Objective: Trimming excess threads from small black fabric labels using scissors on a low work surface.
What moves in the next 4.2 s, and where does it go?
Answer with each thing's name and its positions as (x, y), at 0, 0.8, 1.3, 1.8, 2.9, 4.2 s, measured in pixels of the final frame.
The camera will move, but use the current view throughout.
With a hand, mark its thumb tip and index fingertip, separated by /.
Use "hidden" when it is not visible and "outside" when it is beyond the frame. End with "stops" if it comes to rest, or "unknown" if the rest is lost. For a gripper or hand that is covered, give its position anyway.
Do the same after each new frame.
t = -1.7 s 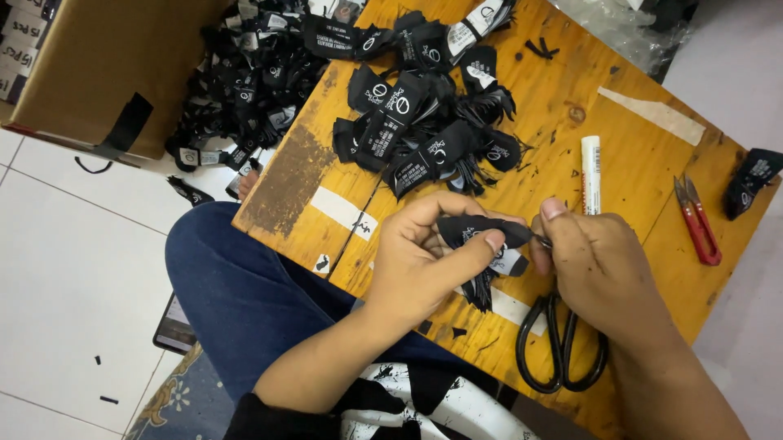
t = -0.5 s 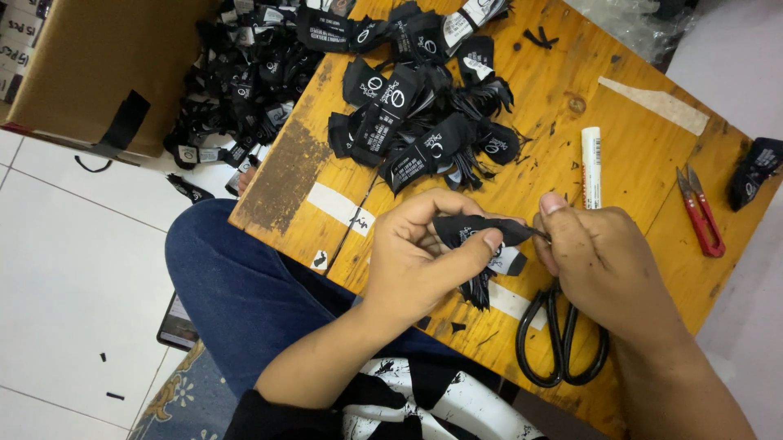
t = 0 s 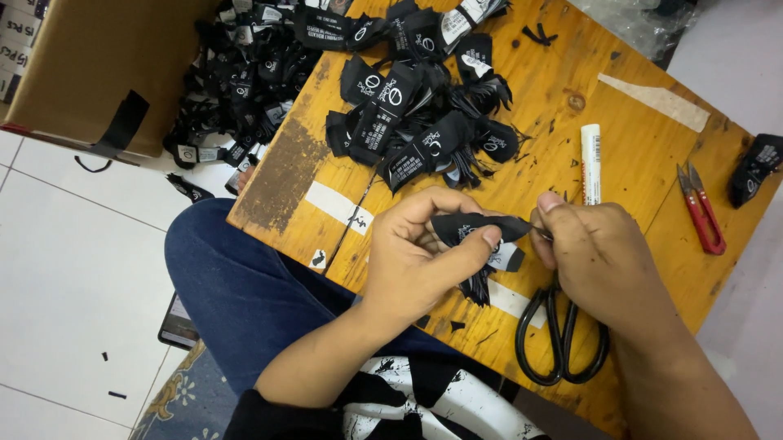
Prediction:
small black thread snips: (543, 233) (544, 231) (596, 226) (595, 236) (600, 229) (596, 229)
left hand: (495, 235)/(482, 225) (496, 233)/(482, 224) (499, 232)/(494, 222) (492, 227)/(492, 212) (495, 224)/(481, 212) (501, 236)/(490, 203)
right hand: (547, 195)/(556, 274) (548, 193)/(559, 275) (517, 224)/(523, 214) (519, 238)/(535, 235) (517, 225)/(529, 224) (518, 230)/(527, 225)

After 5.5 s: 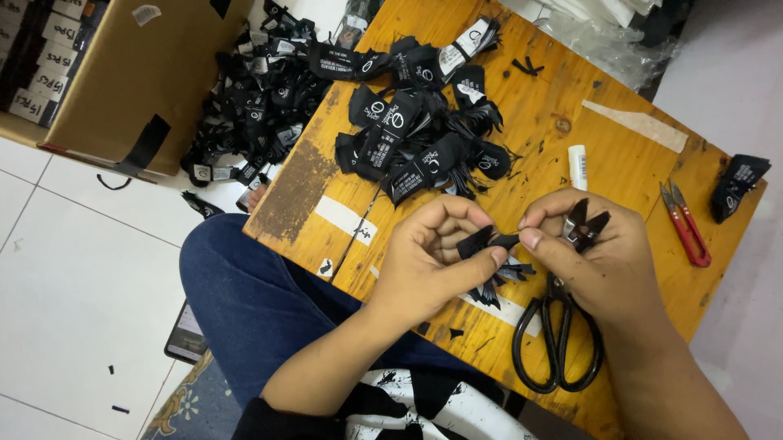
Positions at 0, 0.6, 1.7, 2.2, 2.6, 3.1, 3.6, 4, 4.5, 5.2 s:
small black thread snips: (581, 230) (589, 220) (589, 220) (594, 218) (548, 238) (542, 245) (540, 246) (541, 247) (537, 247) (534, 251)
right hand: (524, 233)/(524, 230) (538, 223)/(534, 225) (533, 216)/(524, 221) (535, 218)/(524, 220) (553, 192)/(536, 276) (543, 211)/(541, 282) (540, 215)/(548, 286) (539, 216)/(556, 286) (538, 221)/(551, 286) (533, 225)/(547, 289)

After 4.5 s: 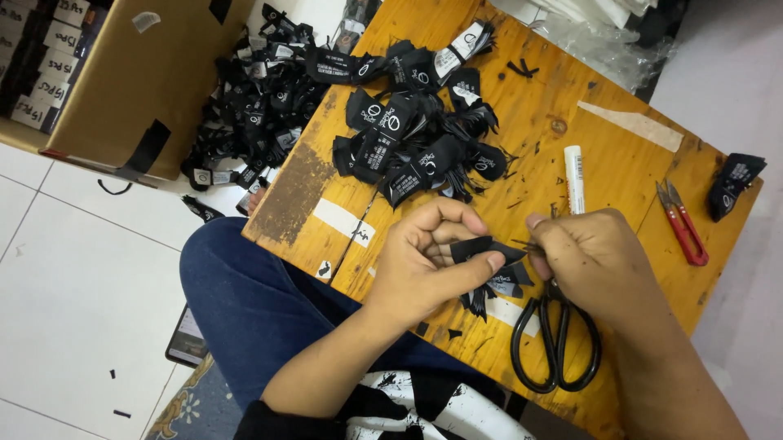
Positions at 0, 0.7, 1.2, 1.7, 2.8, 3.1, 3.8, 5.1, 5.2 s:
small black thread snips: (533, 247) (531, 251) (530, 251) (530, 250) (534, 246) (526, 252) (521, 249) (523, 244) (541, 230)
right hand: (534, 221)/(548, 286) (529, 225)/(544, 289) (529, 223)/(548, 289) (531, 222)/(552, 288) (538, 224)/(554, 288) (527, 231)/(556, 291) (523, 228)/(547, 291) (524, 219)/(529, 282) (580, 191)/(521, 264)

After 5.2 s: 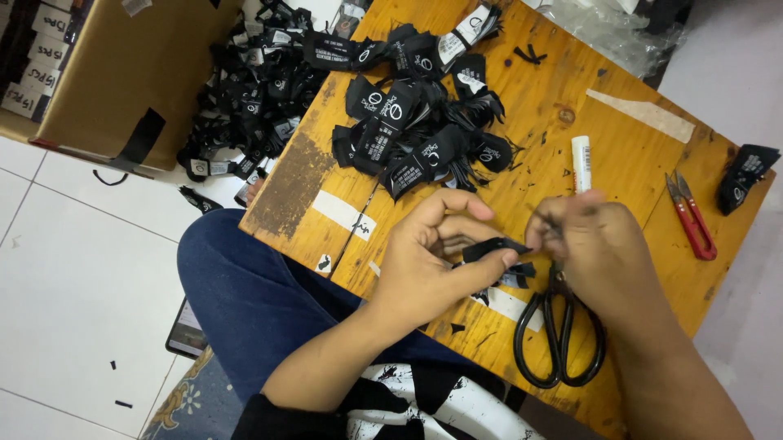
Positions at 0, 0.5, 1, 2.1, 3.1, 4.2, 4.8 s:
bundle of black fabric labels: (495, 263) (483, 245) (471, 249) (475, 235) (488, 243) (486, 246) (477, 244)
small black thread snips: (548, 225) (598, 233) (561, 296) (569, 241) (572, 234) (564, 234) (579, 230)
left hand: (513, 259)/(492, 223) (490, 230)/(492, 215) (475, 215)/(497, 209) (497, 233)/(500, 193) (482, 226)/(504, 215) (485, 250)/(502, 227) (479, 222)/(495, 214)
right hand: (591, 184)/(526, 259) (522, 244)/(525, 233) (502, 278)/(488, 277) (505, 234)/(505, 228) (518, 230)/(517, 229) (511, 232)/(511, 234) (523, 223)/(520, 220)

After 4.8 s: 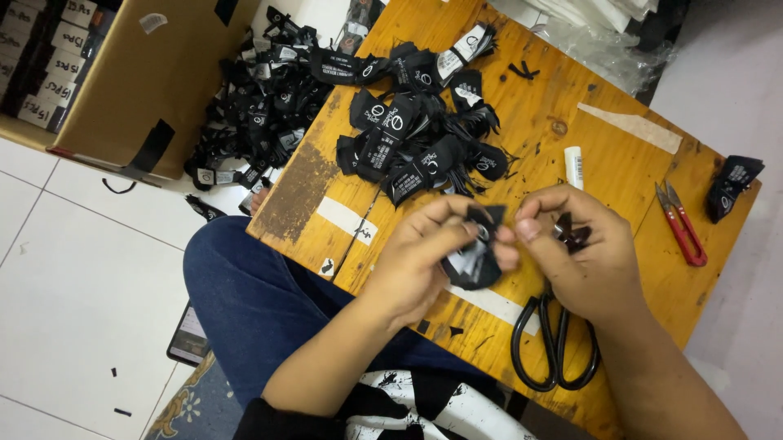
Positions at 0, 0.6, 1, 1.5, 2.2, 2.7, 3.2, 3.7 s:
bundle of black fabric labels: (473, 248) (452, 227) (551, 140) (572, 169) (566, 168) (566, 175) (561, 176) (557, 178)
small black thread snips: (569, 235) (525, 263) (636, 214) (628, 210) (598, 208) stops
left hand: (475, 227)/(490, 219) (441, 201)/(442, 190) (562, 135)/(571, 120) (610, 178)/(621, 177) (600, 179)/(606, 184) (597, 186)/(594, 194) (595, 189)/(597, 190) (590, 188)/(593, 189)
right hand: (517, 228)/(514, 225) (465, 281)/(464, 277) (635, 193)/(580, 199) (694, 166)/(582, 229) (630, 169)/(585, 239) (624, 170)/(603, 246) (618, 169)/(591, 250) (617, 169)/(595, 249)

